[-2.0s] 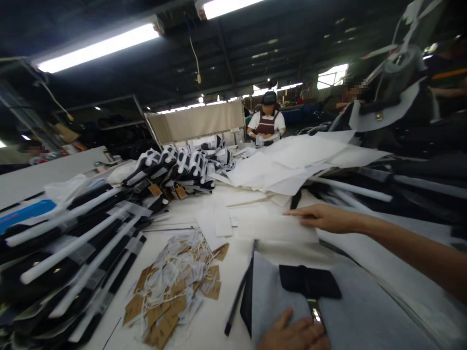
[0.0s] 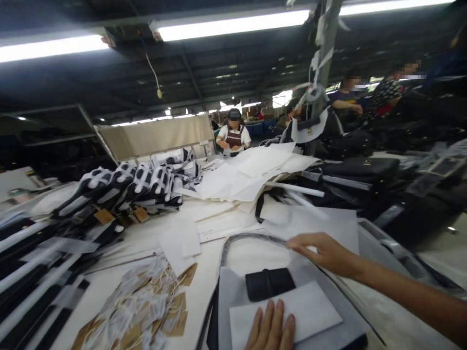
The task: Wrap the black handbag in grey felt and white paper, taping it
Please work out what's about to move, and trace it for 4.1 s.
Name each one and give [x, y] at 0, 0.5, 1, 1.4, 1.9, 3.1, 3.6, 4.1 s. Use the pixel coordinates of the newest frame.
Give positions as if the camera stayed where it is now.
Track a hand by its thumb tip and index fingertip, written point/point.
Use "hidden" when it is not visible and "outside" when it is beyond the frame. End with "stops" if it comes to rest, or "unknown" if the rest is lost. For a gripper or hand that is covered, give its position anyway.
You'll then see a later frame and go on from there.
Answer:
black handbag with grey felt cover: [281, 311] [281, 311] [281, 311] [284, 318] [284, 319] [272, 316] [272, 316] [258, 309]
white rectangular foam pad: [285, 317] [285, 317] [285, 317] [284, 315] [281, 316] [271, 318] [271, 318] [247, 313]
white foam tube: [298, 189] [288, 187] [309, 191] outside outside hidden hidden [317, 338]
right hand: [291, 246]/[286, 249] [298, 194]/[300, 188] [348, 210]/[336, 201] outside outside outside/[379, 335] outside/[344, 347] [325, 317]/[312, 306]

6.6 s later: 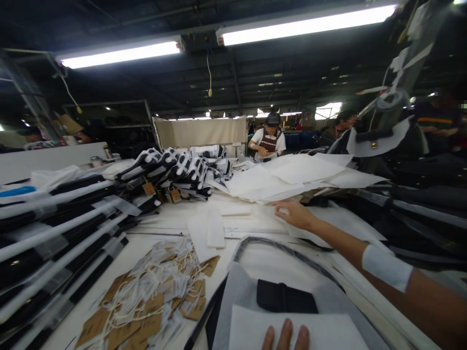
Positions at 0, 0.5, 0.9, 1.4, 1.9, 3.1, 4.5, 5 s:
black handbag with grey felt cover: [288, 316] [288, 316] [288, 316] [274, 275] [286, 283] outside stops
white rectangular foam pad: [292, 332] [292, 332] [292, 332] [231, 307] [234, 310] outside stops
white foam tube: hidden hidden hidden [291, 272] [304, 289] hidden hidden hidden
translucent wrapping strip: [283, 211] [328, 215] [436, 250] hidden outside [307, 252] [320, 267] outside
right hand: [275, 214]/[277, 215] [329, 181]/[332, 188] outside/[459, 257] outside/[412, 315] [343, 341]/[329, 297] [301, 259]/[296, 243] [325, 249]/[318, 252] outside

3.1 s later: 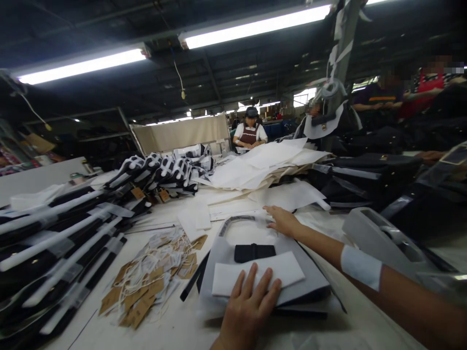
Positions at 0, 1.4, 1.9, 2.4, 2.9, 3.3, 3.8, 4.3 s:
translucent wrapping strip: [270, 216] [268, 218] [291, 279] [299, 290] [304, 295] [308, 300] [304, 302] outside
left hand: [268, 291]/[278, 279] [269, 291]/[277, 277] [268, 293]/[277, 277] [271, 303]/[289, 286] [280, 306]/[296, 297] [284, 306]/[294, 296] [281, 309]/[294, 294] [274, 309]/[294, 294]
right hand: [266, 221]/[263, 211] [268, 206]/[269, 210] [315, 293]/[285, 281] [317, 307]/[289, 291] [273, 251]/[265, 246] [273, 255]/[274, 257] [317, 322]/[293, 277] [332, 338]/[303, 320]

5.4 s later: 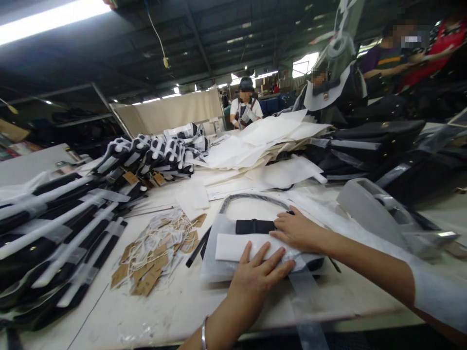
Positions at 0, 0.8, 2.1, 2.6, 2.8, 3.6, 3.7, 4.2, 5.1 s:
translucent wrapping strip: [305, 297] [306, 308] [314, 324] [315, 327] [316, 339] outside outside [294, 257] [292, 245]
left hand: [277, 276]/[292, 263] [267, 272]/[291, 262] [291, 284]/[291, 264] [284, 272]/[291, 268] [284, 271]/[291, 268] [286, 272]/[291, 267] stops
right hand: [271, 232]/[275, 234] [325, 334]/[300, 322] [304, 270]/[296, 269] [330, 290]/[309, 279] [351, 336]/[316, 323] outside [341, 344]/[308, 331] [291, 244]/[285, 249] [281, 228]/[278, 222]

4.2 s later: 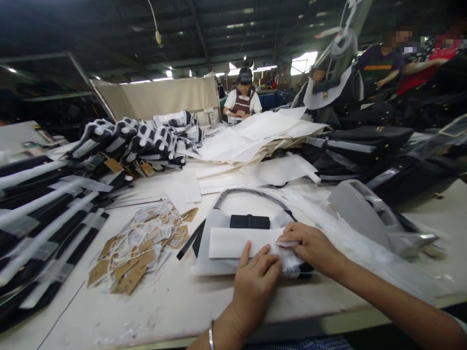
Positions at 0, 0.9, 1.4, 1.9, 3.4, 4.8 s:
translucent wrapping strip: [287, 255] [285, 243] stops
piece of clear tape: hidden hidden hidden hidden [370, 258] [282, 244]
left hand: [278, 267]/[282, 265] [281, 268]/[284, 260] [269, 266]/[283, 258] [267, 264]/[283, 257] [280, 272]/[286, 260] [280, 265]/[286, 261]
right hand: [285, 242]/[279, 247] [274, 225]/[272, 219] [406, 209]/[398, 209] unknown

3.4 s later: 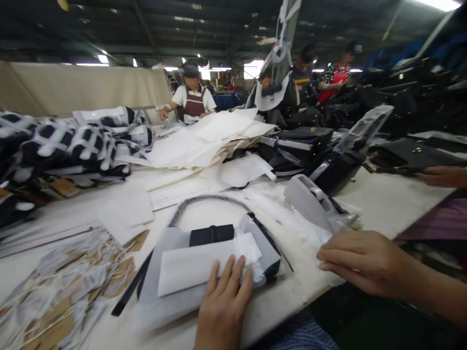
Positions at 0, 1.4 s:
piece of clear tape: [320, 252] [248, 251]
right hand: [326, 259]/[319, 261] [245, 254]/[244, 243]

